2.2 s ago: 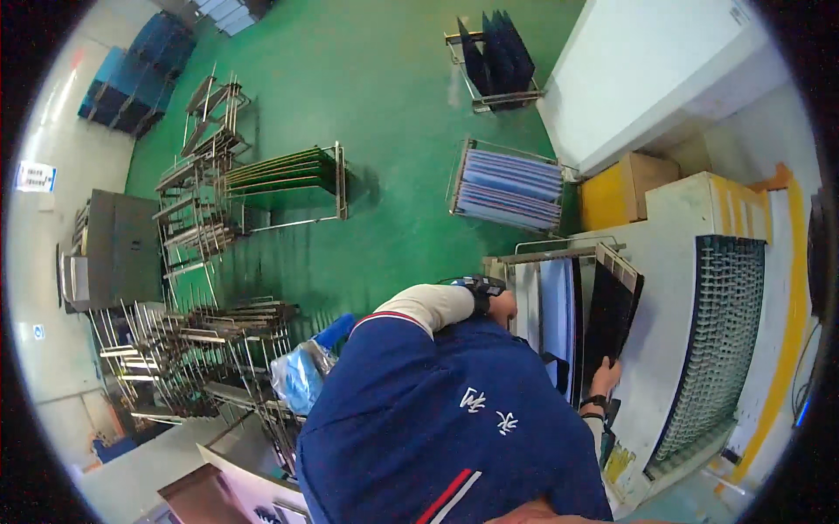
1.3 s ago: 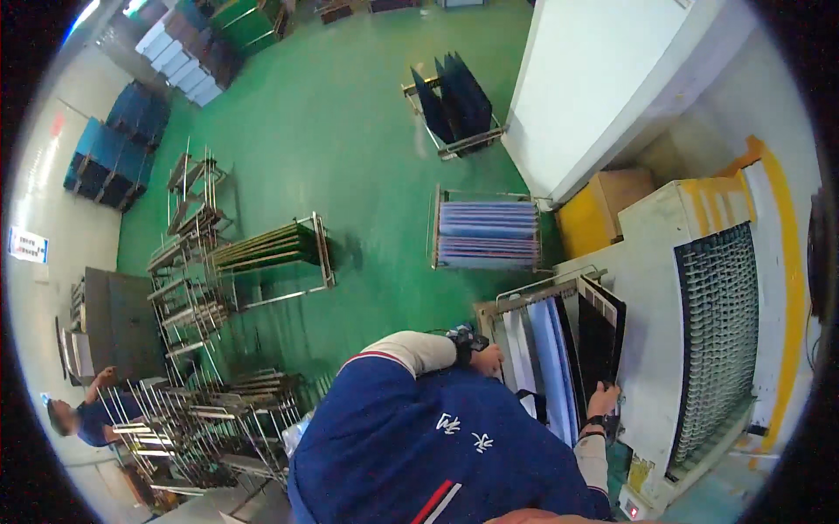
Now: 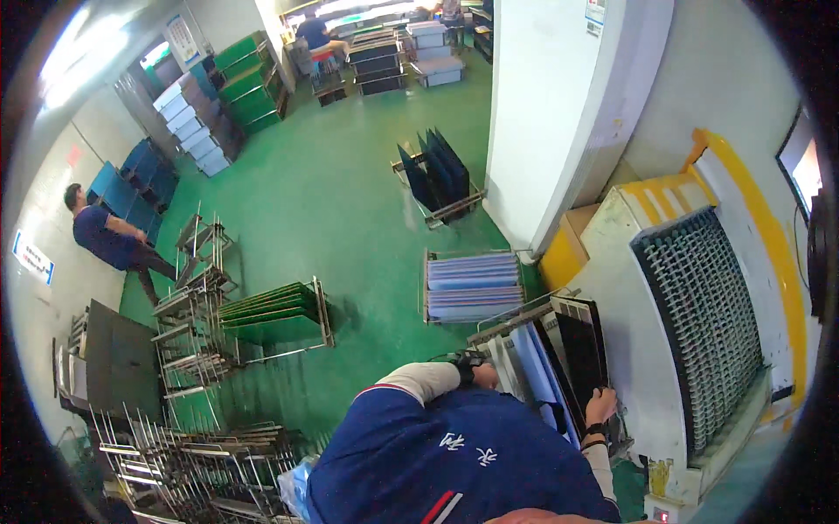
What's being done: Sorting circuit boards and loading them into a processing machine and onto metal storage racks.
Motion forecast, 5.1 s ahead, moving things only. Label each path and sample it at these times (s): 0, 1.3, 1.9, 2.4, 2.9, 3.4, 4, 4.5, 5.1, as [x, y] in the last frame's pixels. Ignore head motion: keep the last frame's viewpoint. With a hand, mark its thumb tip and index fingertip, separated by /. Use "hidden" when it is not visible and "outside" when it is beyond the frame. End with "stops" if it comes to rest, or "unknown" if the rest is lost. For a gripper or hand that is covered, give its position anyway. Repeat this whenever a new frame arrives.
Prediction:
left hand: [487, 391]/[492, 390] [484, 392]/[486, 388] [483, 393]/[483, 389] [479, 391]/[480, 388] [477, 391]/[478, 387] [475, 398]/[476, 394] [474, 400]/[475, 396] [481, 392]/[482, 387] [484, 380]/[500, 365]

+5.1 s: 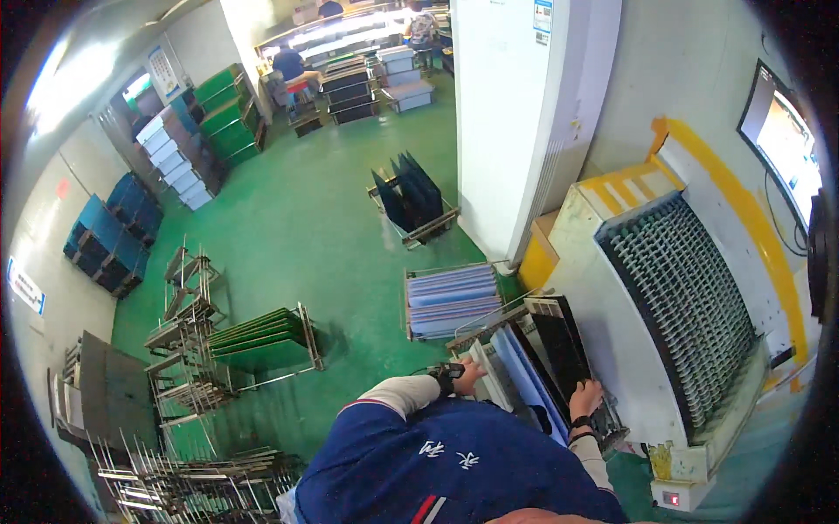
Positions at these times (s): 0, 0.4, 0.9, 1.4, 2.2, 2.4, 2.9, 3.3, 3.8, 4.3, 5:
left hand: [472, 386]/[486, 371] [465, 398]/[475, 388] [468, 375]/[468, 364] [470, 378]/[469, 363] [472, 378]/[469, 367] [472, 374]/[469, 360] [474, 378]/[469, 363] [473, 377]/[470, 366] [472, 375]/[468, 363] [469, 386]/[471, 371] [471, 386]/[469, 381]

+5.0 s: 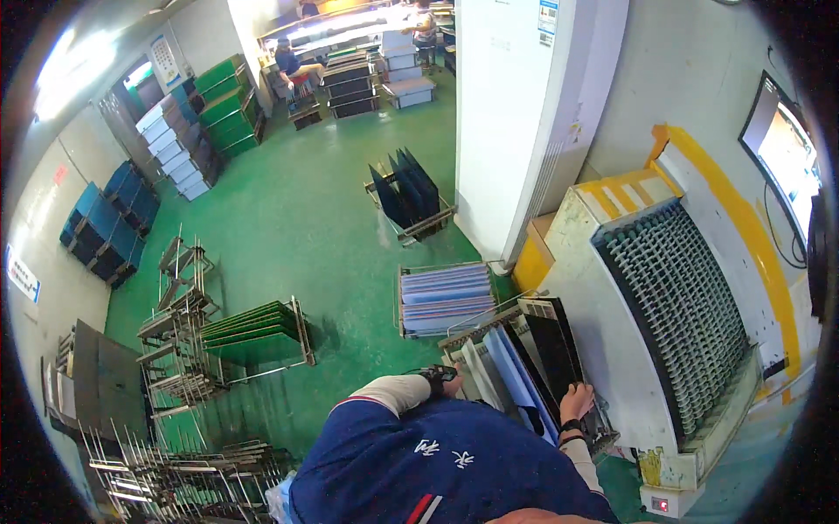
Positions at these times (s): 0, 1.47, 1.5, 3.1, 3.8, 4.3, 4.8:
left hand: [460, 385]/[458, 381] [462, 378]/[456, 368] stops

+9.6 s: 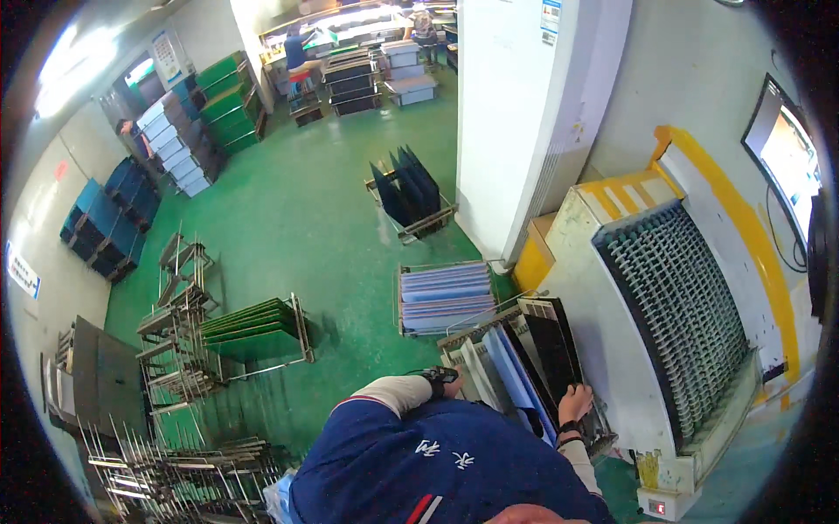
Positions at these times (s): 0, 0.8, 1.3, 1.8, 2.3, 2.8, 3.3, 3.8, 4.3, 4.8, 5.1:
left hand: [464, 378]/[459, 370] [456, 373]/[455, 360] [450, 379]/[449, 367] [447, 378]/[452, 369] [469, 397]/[469, 399] [497, 417]/[505, 419] [491, 428]/[502, 427] [508, 443]/[522, 442] [524, 441]/[537, 450] [523, 443]/[534, 451] [517, 441]/[526, 449]
right hand: [572, 389]/[576, 389] [563, 387]/[565, 386] [559, 382]/[560, 382] [564, 385]/[565, 385] [560, 382]/[561, 387] [562, 382]/[568, 385] [560, 381]/[563, 382] [559, 382]/[560, 383] [560, 389]/[563, 392] [561, 387]/[561, 386] [557, 385]/[559, 386]

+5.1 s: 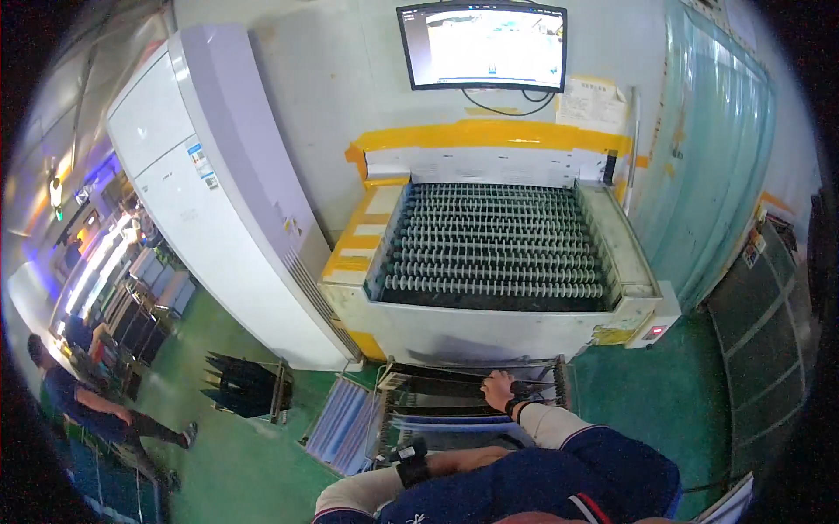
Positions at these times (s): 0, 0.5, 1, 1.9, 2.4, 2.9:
left hand: [501, 463]/[518, 454] [520, 472]/[537, 467] [532, 465]/[545, 462] [510, 457]/[515, 455] [454, 481]/[465, 469] [434, 495]/[443, 474]

